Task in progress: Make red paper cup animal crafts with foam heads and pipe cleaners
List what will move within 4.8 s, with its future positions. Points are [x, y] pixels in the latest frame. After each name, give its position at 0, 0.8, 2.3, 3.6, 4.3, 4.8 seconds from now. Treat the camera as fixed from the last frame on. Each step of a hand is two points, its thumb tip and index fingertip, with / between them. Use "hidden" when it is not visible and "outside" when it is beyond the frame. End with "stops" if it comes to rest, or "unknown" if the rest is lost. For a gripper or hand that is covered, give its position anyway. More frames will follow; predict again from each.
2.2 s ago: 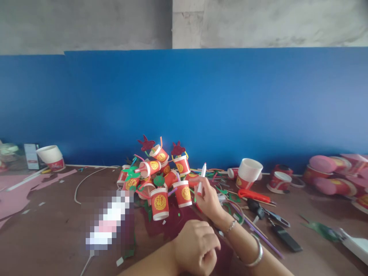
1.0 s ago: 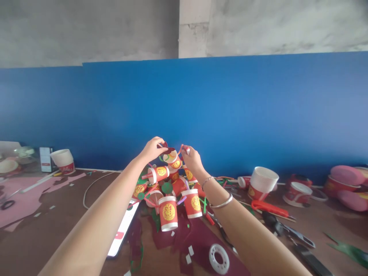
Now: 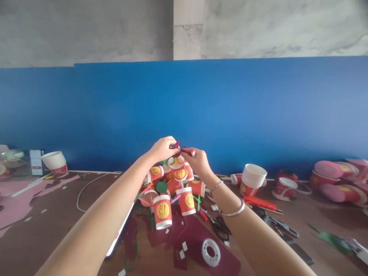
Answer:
white marker with red end: [190, 153] [195, 153] [227, 175] [226, 223] [223, 223] [211, 233]
white perforated ring: [210, 252] [210, 252] [210, 252] [205, 242] [211, 247] [207, 248]
red cup animal with pink foam head: [180, 171] [185, 174] [167, 173] stops
left hand: [180, 150]/[177, 152] [186, 148]/[186, 136] [147, 149]/[147, 140] [205, 256]/[209, 219] [203, 245]/[205, 215] [199, 225]/[200, 215]
right hand: [182, 153]/[180, 152] [190, 152]/[189, 156] [221, 173]/[215, 173] [220, 228]/[213, 222] [219, 232]/[211, 222] [211, 258]/[199, 232]

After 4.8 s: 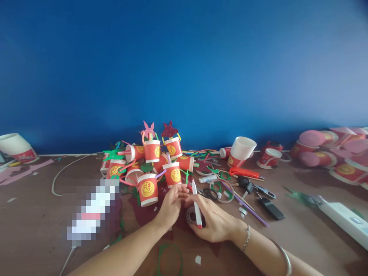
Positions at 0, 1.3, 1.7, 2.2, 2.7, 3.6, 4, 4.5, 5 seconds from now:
white marker with red end: [197, 204] [218, 189] [217, 189] [217, 189] [215, 189] [213, 190] stops
white perforated ring: [193, 217] [195, 219] [201, 221] [195, 219] [190, 207] [190, 210] [189, 223] [190, 224] [186, 210]
maroon foam sheet: [200, 232] [200, 232] [200, 232] [206, 230] [202, 226] [193, 228] [186, 211] [185, 210] [183, 209]
left hand: [186, 198]/[187, 189] [196, 231]/[202, 205] [199, 236]/[204, 206] [194, 233]/[202, 200] [193, 216]/[193, 195] [189, 222]/[197, 206] [194, 241]/[193, 217] [198, 252]/[194, 204] [186, 221]/[190, 198]
right hand: [196, 225]/[185, 205] [211, 182]/[204, 183] [210, 183]/[203, 185] [210, 183]/[203, 184] [209, 183]/[201, 185] [205, 185]/[199, 183] [204, 186]/[199, 187] [203, 187]/[200, 193] [203, 188]/[200, 194]

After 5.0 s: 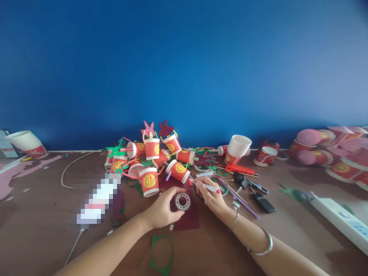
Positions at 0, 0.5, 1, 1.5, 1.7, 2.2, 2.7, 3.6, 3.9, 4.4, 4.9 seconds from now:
white marker with red end: [207, 186] [207, 186] [206, 186] [207, 185] [207, 185] [207, 186] [199, 199] [192, 204] stops
white perforated ring: [183, 202] [186, 215] stops
left hand: [182, 211]/[186, 191] [184, 222]/[190, 211] [189, 229]/[189, 211] [182, 239]/[189, 212] [187, 240]/[194, 218] [189, 241]/[192, 218] [192, 251]/[196, 232] [191, 248]/[192, 230] [187, 244]/[191, 224] [189, 244]/[190, 224] [195, 255]/[194, 245]
right hand: [198, 182]/[195, 187] [198, 181]/[196, 187] [198, 182]/[195, 187] [198, 181]/[195, 186] [198, 181]/[195, 183] [198, 182]/[196, 185] [190, 196]/[184, 194] [187, 204]/[180, 200] [187, 204]/[181, 199] [187, 206]/[181, 204] [187, 207]/[181, 206]

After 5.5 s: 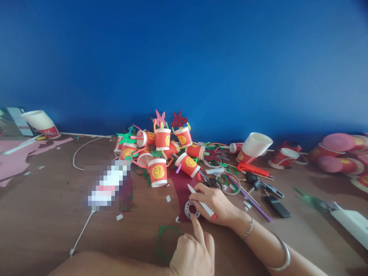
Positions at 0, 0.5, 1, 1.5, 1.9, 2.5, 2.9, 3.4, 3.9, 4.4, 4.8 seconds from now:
white marker with red end: [202, 201] [202, 201] [206, 184] [179, 188] [192, 184] [190, 187] [190, 187] [189, 187] [189, 188] [189, 189] [172, 197]
left hand: [200, 245]/[199, 232] [198, 236]/[197, 215] [203, 233]/[198, 217] [203, 234]/[200, 216] [202, 234]/[198, 216] [198, 232]/[194, 217] [196, 233]/[192, 216] [196, 232]/[191, 216] [199, 238]/[192, 217] [204, 238]/[194, 219] [204, 239]/[194, 230]
right hand: [197, 203]/[191, 203] [196, 204]/[190, 203] [195, 185]/[190, 185] [173, 188]/[182, 195] [188, 180]/[185, 187] [187, 183]/[184, 190] [186, 183]/[184, 191] [186, 184]/[184, 191] [185, 185]/[184, 191] [183, 185]/[184, 196] [165, 205]/[176, 212]

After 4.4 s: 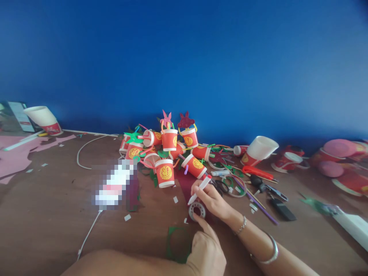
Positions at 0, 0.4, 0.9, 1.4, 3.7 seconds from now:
white marker with red end: [199, 191] [181, 199] [175, 199] [179, 192] [231, 233]
left hand: [211, 239]/[201, 220] [211, 240]/[201, 232] [210, 240]/[203, 224] [208, 240]/[202, 222] [200, 224]/[198, 228]
right hand: [193, 187]/[193, 197] [175, 206]/[186, 214] [172, 208]/[181, 212] [173, 196]/[180, 203] [217, 223]/[214, 226]

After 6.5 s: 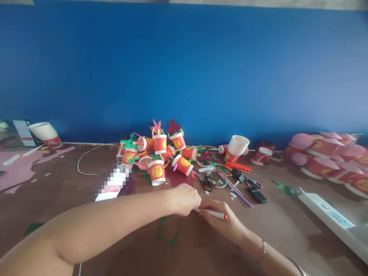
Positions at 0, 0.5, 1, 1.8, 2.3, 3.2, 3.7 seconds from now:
white marker with red end: [212, 213] [211, 181] [209, 185] [202, 188] [202, 187] [202, 187] [212, 183]
white perforated ring: hidden [190, 198] [194, 198] [192, 192] stops
left hand: [188, 208]/[190, 210] [185, 207]/[192, 207] [189, 205]/[192, 190] [186, 202]/[188, 184] [186, 201]/[188, 184] [186, 201]/[188, 184] [191, 199]/[191, 185]
right hand: [202, 210]/[199, 213] [204, 175]/[198, 176] [202, 187]/[197, 180] [199, 200]/[193, 181] [197, 199]/[193, 180] [198, 200]/[193, 179] [205, 187]/[203, 173]

